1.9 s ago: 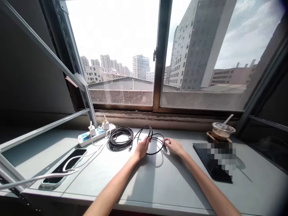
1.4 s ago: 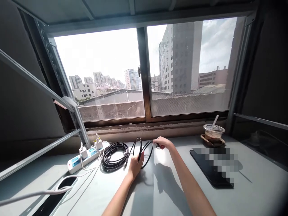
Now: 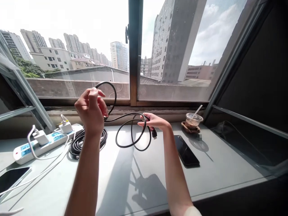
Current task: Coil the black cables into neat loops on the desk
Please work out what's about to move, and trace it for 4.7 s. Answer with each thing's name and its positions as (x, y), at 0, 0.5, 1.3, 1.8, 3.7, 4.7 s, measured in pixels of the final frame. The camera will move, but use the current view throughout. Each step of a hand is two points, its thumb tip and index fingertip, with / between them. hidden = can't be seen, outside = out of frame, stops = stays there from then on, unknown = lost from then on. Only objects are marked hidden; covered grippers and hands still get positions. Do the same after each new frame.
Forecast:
black HDMI cable: (130, 123) (135, 106) (138, 108) (131, 108) (136, 103) (131, 100)
left hand: (94, 90)/(103, 98) (87, 93)/(93, 104) (136, 104)/(124, 114) (105, 91)/(105, 93) unknown
right hand: (138, 125)/(140, 121) (152, 96)/(153, 94) (138, 101)/(136, 90) (162, 96)/(160, 98) (137, 96)/(133, 93) (147, 97)/(148, 95)

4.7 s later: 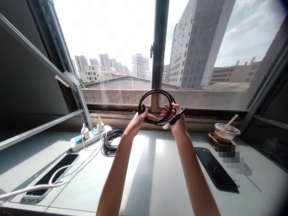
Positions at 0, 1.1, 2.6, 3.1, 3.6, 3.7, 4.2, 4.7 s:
black HDMI cable: (157, 106) (160, 116) (154, 113) (151, 114) (158, 131) (159, 132) (164, 131) (164, 117)
left hand: (149, 108)/(151, 119) (150, 108)/(146, 105) (146, 101)/(135, 116) (136, 100)/(130, 116) (162, 109)/(143, 122) (165, 111)/(147, 123) (162, 107)/(152, 120) (158, 108)/(156, 118)
right hand: (172, 104)/(172, 102) (166, 110)/(164, 108) (163, 111)/(163, 116) (163, 114)/(163, 127) (164, 108)/(157, 100) (164, 110)/(156, 105) (166, 110)/(161, 102) (171, 104)/(170, 97)

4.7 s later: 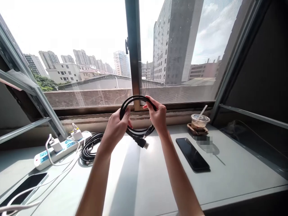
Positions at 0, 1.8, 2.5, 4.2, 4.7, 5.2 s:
black HDMI cable: (137, 117) (138, 137) stops
black HDMI cable: (92, 147) (89, 144) (92, 120) hidden (152, 110) (162, 109)
left hand: (132, 109)/(131, 119) (102, 124)/(100, 124) (101, 105)/(96, 101) unknown
right hand: (147, 103)/(146, 96) (143, 118)/(141, 115) (111, 144)/(108, 130) unknown

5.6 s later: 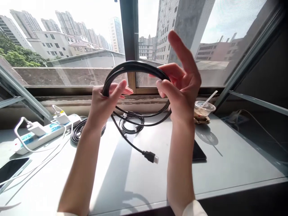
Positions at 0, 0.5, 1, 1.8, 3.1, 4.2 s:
left hand: (125, 83)/(126, 94) (99, 71)/(104, 98) (131, 96)/(132, 112) (98, 86)/(104, 86) (108, 81)/(113, 100) (115, 108)/(112, 105)
right hand: (155, 80)/(160, 38) (146, 71)/(141, 81) (169, 59)/(170, 93) (129, 81)/(125, 58) (120, 95)/(117, 86) (135, 104)/(134, 100)

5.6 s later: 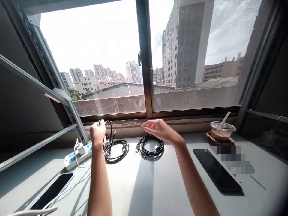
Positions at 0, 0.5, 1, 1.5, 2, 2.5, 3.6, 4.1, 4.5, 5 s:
black HDMI cable: hidden (130, 136) (126, 130) (129, 122) (132, 139) (140, 116) hidden (204, 116) (178, 129) (163, 126)
right hand: (145, 129)/(142, 128) (123, 143)/(123, 138) (123, 142)/(120, 136) (130, 133)/(131, 119) (187, 99)/(176, 88) (226, 109)/(202, 100) unknown

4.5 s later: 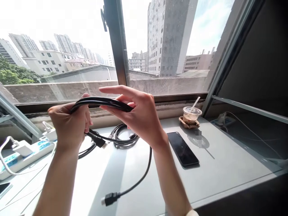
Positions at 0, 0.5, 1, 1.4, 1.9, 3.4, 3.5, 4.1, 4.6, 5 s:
black HDMI cable: (110, 120) (112, 114) (79, 112) (116, 109) (118, 106) (102, 104) (101, 105) (108, 114) (104, 126) (101, 132)
left hand: (90, 101)/(83, 122) (107, 108)/(111, 123) unknown
right hand: (103, 107)/(98, 94) (105, 93)/(96, 92) (85, 115)/(73, 107) (110, 93)/(112, 93) (107, 103)/(100, 90) (118, 95)/(125, 76) (118, 94)/(125, 77) (117, 93)/(119, 89) (104, 102)/(104, 95) (98, 108)/(101, 112)

